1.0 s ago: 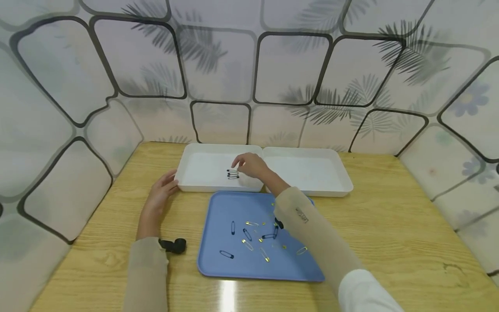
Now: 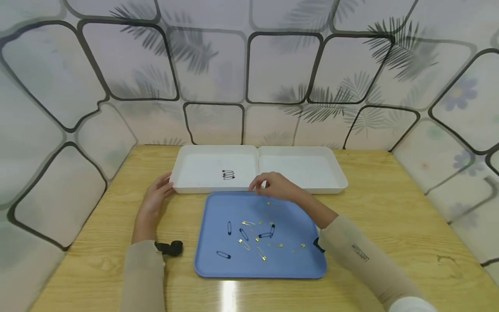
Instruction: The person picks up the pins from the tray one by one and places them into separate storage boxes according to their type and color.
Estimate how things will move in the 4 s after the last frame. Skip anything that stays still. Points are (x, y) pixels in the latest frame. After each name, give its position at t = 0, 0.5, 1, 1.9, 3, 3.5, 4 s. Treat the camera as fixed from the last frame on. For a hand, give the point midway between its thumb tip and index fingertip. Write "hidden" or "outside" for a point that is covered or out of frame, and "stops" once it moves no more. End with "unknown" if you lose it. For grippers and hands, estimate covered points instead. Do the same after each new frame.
black safety pin: (272, 231) (272, 231) (272, 231) (272, 229) (272, 229) (274, 223) (266, 204)
right hand: (252, 191) (266, 210) (272, 225) (274, 228) (275, 229) (277, 219) (269, 204)

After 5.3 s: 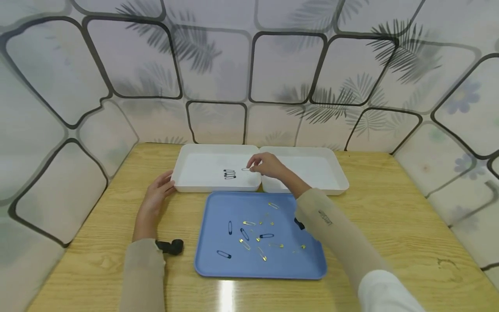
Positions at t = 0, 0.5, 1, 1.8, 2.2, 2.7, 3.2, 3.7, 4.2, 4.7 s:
right hand: (249, 169) (245, 166) (244, 166) (244, 166) (245, 165) (248, 166) (250, 177) (258, 201) (265, 215) (266, 226)

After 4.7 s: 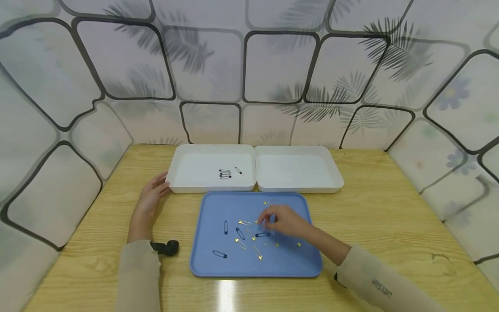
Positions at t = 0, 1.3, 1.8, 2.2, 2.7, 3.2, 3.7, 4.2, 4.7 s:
black safety pin: (262, 235) (262, 237) (262, 237) (262, 238) (262, 237) (262, 221) (255, 196) (248, 180) (239, 170)
right hand: (261, 225) (264, 236) (263, 236) (264, 237) (264, 237) (263, 220) (257, 196) (249, 180) (241, 171)

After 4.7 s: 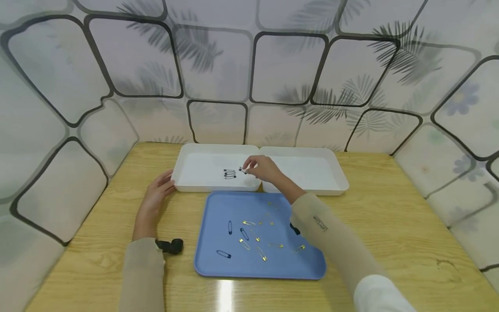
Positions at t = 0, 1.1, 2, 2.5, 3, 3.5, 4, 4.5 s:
right hand: (246, 170) (241, 167) (242, 167) (241, 169) (239, 183) (233, 197) (226, 214) (226, 222)

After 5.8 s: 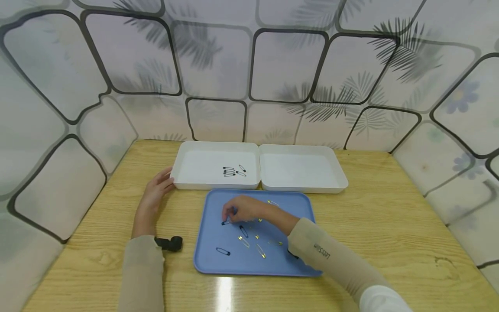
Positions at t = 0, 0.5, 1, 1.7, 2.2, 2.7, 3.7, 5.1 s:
black safety pin: (227, 222) (228, 217) (232, 199) (238, 170) (240, 164) (237, 161) (238, 163) (243, 167)
right hand: (228, 221) (228, 217) (233, 199) (239, 170) (240, 164) stops

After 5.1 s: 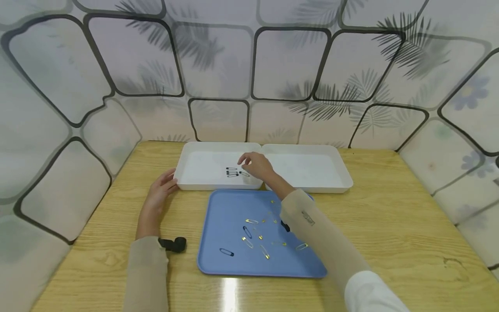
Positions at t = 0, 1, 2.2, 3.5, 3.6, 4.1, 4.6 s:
right hand: (240, 165) (233, 193) (232, 240) (231, 251) stops

